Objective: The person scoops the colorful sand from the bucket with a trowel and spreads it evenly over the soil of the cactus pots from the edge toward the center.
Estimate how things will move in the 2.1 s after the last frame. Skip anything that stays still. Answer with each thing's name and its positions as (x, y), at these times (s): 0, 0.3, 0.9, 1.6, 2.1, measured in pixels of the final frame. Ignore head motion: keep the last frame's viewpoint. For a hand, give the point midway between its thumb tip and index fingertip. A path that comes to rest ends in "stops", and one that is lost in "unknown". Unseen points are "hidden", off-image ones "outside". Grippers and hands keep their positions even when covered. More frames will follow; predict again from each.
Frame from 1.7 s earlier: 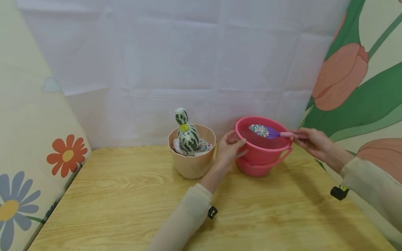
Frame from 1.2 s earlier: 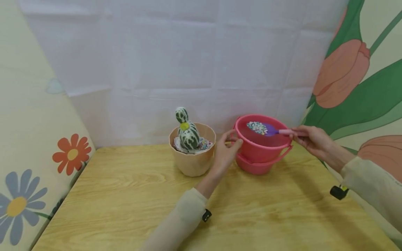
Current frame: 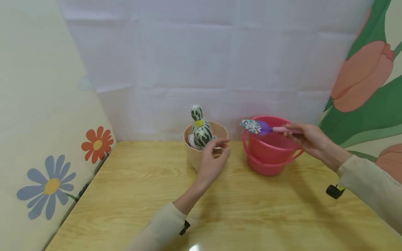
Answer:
purple trowel with pink handle: (267, 128) (259, 129) (247, 126) (232, 121) (226, 120)
left hand: (215, 144) (196, 143) (171, 136) (176, 140) (176, 140)
right hand: (268, 125) (262, 126) (249, 123) (231, 119) (225, 118)

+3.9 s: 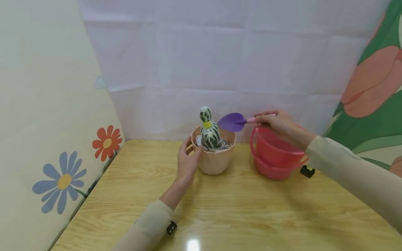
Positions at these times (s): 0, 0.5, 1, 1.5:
purple trowel with pink handle: (242, 122) (255, 122) (272, 123) (285, 125)
left hand: (184, 140) (178, 137) (183, 134) (212, 146)
right hand: (241, 118) (254, 118) (273, 119) (286, 121)

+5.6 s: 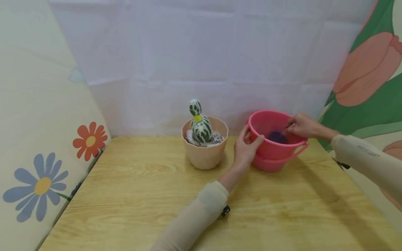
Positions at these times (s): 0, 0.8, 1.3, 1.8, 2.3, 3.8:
left hand: (242, 129) (241, 129) (241, 129) (241, 128) (241, 128) (236, 140)
right hand: (271, 131) (274, 128) (274, 125) (276, 125) (280, 125) (289, 120)

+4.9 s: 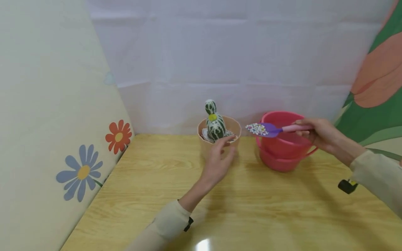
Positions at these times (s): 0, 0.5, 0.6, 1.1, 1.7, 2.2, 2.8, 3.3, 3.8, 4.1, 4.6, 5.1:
purple trowel with pink handle: (277, 130) (263, 130) (261, 130) (250, 131) (244, 133) (240, 134) (232, 137) (236, 138) (254, 139) (266, 136) (283, 132) (295, 122)
left hand: (221, 142) (198, 134) (193, 132) (187, 131) (188, 131) (185, 130) (185, 131) (184, 131) (187, 138) (194, 141) (208, 145) (231, 140)
right hand: (279, 122) (264, 122) (261, 122) (248, 120) (242, 122) (240, 124) (233, 130) (236, 132) (255, 131) (267, 129) (286, 123) (297, 118)

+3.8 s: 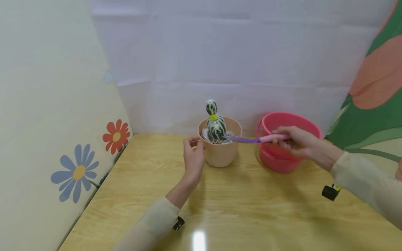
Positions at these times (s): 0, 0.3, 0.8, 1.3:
purple trowel with pink handle: (256, 141) (268, 138) (286, 134) (299, 124)
left hand: (187, 139) (194, 142) (208, 146) (232, 142)
right hand: (257, 132) (270, 130) (290, 124) (300, 119)

